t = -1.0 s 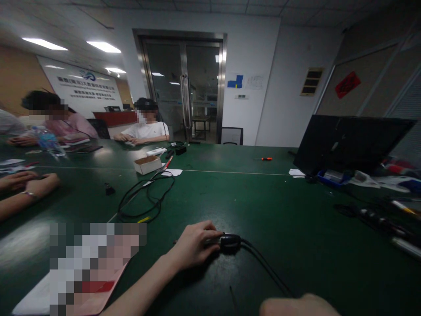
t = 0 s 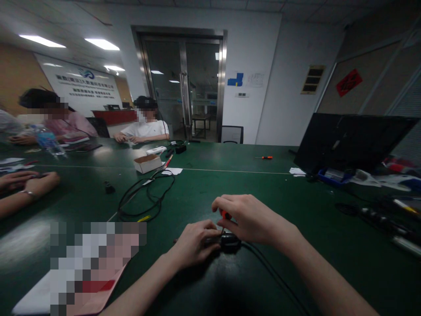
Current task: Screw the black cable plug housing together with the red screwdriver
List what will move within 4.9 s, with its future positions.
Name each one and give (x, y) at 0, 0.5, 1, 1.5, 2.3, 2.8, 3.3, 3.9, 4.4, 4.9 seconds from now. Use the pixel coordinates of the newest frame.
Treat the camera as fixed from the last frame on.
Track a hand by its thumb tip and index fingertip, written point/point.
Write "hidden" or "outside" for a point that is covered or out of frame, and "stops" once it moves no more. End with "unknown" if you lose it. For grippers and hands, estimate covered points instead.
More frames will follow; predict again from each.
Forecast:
right hand: (222, 219)/(213, 215) (221, 219)/(212, 214) (221, 219)/(212, 213) (219, 219)/(209, 213) (216, 219)/(216, 213) (212, 217)/(226, 211) (214, 215)/(219, 211) (209, 222)/(215, 221) (209, 215)/(220, 210) (218, 217)/(215, 208)

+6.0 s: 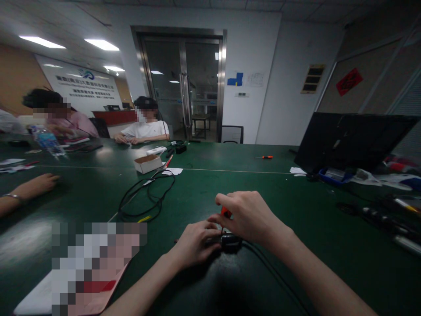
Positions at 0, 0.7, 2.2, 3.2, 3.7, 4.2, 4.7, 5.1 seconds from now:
right hand: (211, 216)/(222, 211) (227, 224)/(218, 220) (220, 218)/(219, 213) (215, 212)/(218, 214) (218, 216)/(221, 212) (225, 220)/(219, 216) (218, 217)/(213, 211) (212, 220)/(224, 215)

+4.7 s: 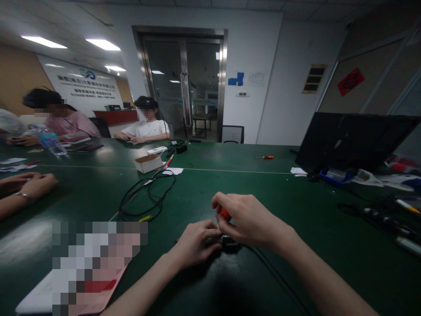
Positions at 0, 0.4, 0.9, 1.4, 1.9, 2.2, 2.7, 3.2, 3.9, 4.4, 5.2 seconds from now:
right hand: (218, 217)/(213, 212) (213, 220)/(225, 215) (222, 219)/(218, 212) (216, 220)/(218, 221) (220, 211)/(223, 209) (222, 215)/(217, 204) (211, 210)/(219, 216) (214, 213)/(222, 204) (215, 221)/(219, 219) (214, 214)/(223, 206) (224, 222)/(220, 216)

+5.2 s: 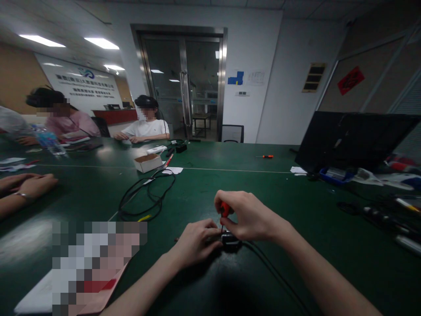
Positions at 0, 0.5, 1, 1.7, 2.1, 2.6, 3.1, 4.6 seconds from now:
right hand: (224, 221)/(220, 215) (214, 212)/(220, 206) (214, 213)/(222, 206) (224, 216)/(219, 209) (215, 211)/(219, 201) (219, 213)/(219, 201) (225, 212)/(218, 198) (216, 214)/(221, 205)

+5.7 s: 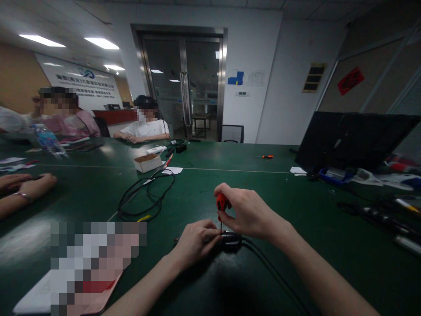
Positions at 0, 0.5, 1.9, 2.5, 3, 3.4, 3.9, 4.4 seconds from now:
red and black screwdriver: (221, 206) (222, 204) (223, 198) stops
left hand: (221, 237)/(224, 240) (220, 237)/(225, 237) (217, 246)/(223, 235) stops
right hand: (222, 213)/(216, 200) (223, 209)/(215, 193) (217, 205)/(216, 188) (221, 199)/(218, 183) (220, 198)/(217, 181) (221, 200)/(216, 180) (218, 202)/(216, 182) (222, 200)/(216, 179)

